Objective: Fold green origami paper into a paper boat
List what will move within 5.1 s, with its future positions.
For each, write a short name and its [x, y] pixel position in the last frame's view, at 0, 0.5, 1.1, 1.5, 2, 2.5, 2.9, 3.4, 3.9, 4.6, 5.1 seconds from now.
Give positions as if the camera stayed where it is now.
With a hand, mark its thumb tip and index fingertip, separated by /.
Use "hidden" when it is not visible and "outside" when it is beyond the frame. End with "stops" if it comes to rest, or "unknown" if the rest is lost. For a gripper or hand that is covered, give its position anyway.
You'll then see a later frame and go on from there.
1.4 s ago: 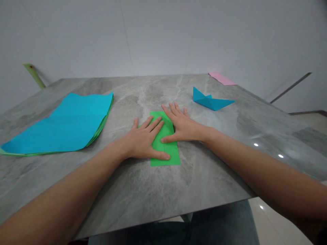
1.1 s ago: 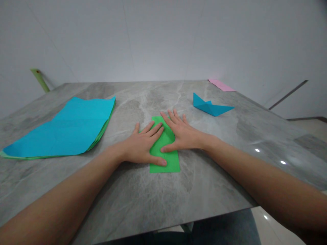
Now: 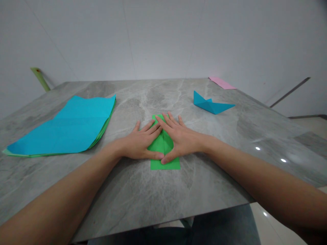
folded green origami paper: [165, 141] [165, 141] [165, 141] [164, 141] [166, 148] [167, 148] [168, 147] [167, 149] stops
left hand: [166, 159]/[167, 125] [161, 165]/[164, 126] [160, 165]/[167, 126] [160, 165]/[166, 126] [171, 169]/[171, 133] [165, 152]/[167, 130] [166, 143]/[166, 128] [169, 156]/[167, 132] stops
right hand: [161, 163]/[156, 117] [162, 158]/[157, 115] [162, 169]/[152, 120] [162, 168]/[154, 118] [165, 159]/[157, 115] [166, 142]/[164, 107] [166, 140]/[165, 107] [164, 144]/[164, 108] [165, 142]/[165, 107] [167, 139]/[167, 106] [166, 131]/[171, 103]

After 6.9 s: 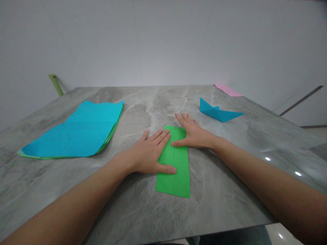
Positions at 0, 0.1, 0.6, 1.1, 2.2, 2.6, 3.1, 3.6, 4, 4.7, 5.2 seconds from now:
left hand: [178, 173]/[171, 135] [178, 173]/[171, 135] [170, 151]/[171, 136] [173, 155]/[172, 136] stops
right hand: [171, 146]/[176, 114] [171, 149]/[173, 116] [171, 149]/[171, 117] [171, 160]/[166, 121] [168, 192]/[156, 131] [171, 155]/[173, 114] [172, 150]/[173, 113] [172, 148]/[173, 113] [172, 144]/[174, 114] [173, 131]/[178, 112] [179, 123]/[179, 114]

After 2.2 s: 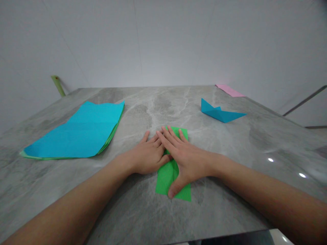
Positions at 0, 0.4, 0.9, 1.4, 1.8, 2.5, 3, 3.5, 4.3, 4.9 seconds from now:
folded green origami paper: [175, 160] [175, 160] [175, 160] [175, 160] [175, 160] [175, 160] [175, 160] [170, 144] [175, 127] [173, 127]
left hand: [174, 157]/[175, 137] [174, 156]/[174, 140] [174, 158]/[175, 141] [173, 158]/[175, 140] [173, 158]/[174, 141] [173, 158]/[174, 140] [173, 157]/[175, 140] [164, 140]/[164, 132] [153, 138]/[171, 128] [161, 127]/[169, 121]
right hand: [169, 194]/[156, 132] [172, 156]/[174, 114] [173, 151]/[174, 114] [173, 149]/[174, 114] [173, 145]/[175, 115] [174, 132]/[179, 113] [180, 123]/[180, 114] [179, 129]/[174, 120] [181, 122]/[174, 123] [180, 121]/[177, 119]

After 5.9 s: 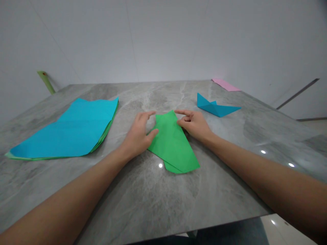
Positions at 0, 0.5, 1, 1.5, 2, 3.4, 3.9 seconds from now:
folded green origami paper: [171, 142] [171, 145] [163, 143] [165, 125] [164, 129] [162, 134] [162, 136]
left hand: [156, 131]/[156, 114] [163, 142]/[170, 137] [158, 137]/[163, 139] [162, 136]/[162, 132] [161, 135]/[160, 134] [155, 142]/[160, 139] [159, 149]/[165, 149]
right hand: [178, 124]/[173, 113] [174, 125]/[167, 121] [174, 141]/[165, 141] [171, 131]/[167, 131] [173, 129]/[171, 130] [171, 129]/[173, 129] [170, 129]/[172, 128]

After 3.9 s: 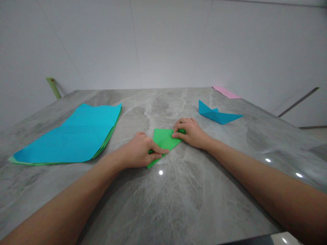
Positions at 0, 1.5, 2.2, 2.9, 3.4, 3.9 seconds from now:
left hand: [161, 156]/[167, 156] [165, 153]/[173, 144] [163, 149]/[170, 140] [162, 154]/[170, 141] [156, 157]/[171, 143] [154, 157]/[173, 145]
right hand: [172, 136]/[174, 135] [170, 137]/[172, 129] [165, 155]/[166, 128] [166, 158]/[171, 119] [171, 144]/[175, 116] [176, 136]/[180, 112]

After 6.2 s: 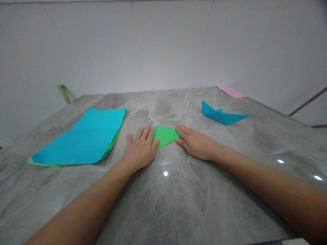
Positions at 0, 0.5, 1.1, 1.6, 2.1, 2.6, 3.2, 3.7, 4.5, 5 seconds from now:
folded green origami paper: [166, 135] [167, 133] [166, 133] [166, 131] [168, 129] [176, 127] [181, 129] [176, 124] [160, 163] [160, 181]
left hand: [157, 140]/[155, 129] [157, 136]/[162, 135] [162, 141]/[165, 140] [160, 141]/[164, 135] [158, 131]/[162, 131] [161, 133]/[161, 136] [166, 137]/[163, 141] [162, 137]/[159, 145] [161, 130]/[164, 164] [174, 157]/[161, 165]
right hand: [176, 141]/[175, 129] [182, 136]/[181, 137] [174, 141]/[169, 137] [176, 133]/[174, 135] [176, 127]/[176, 129] [179, 123]/[176, 124] [168, 133]/[169, 137] [173, 127]/[176, 130] [179, 131]/[180, 133] [174, 137]/[180, 141]

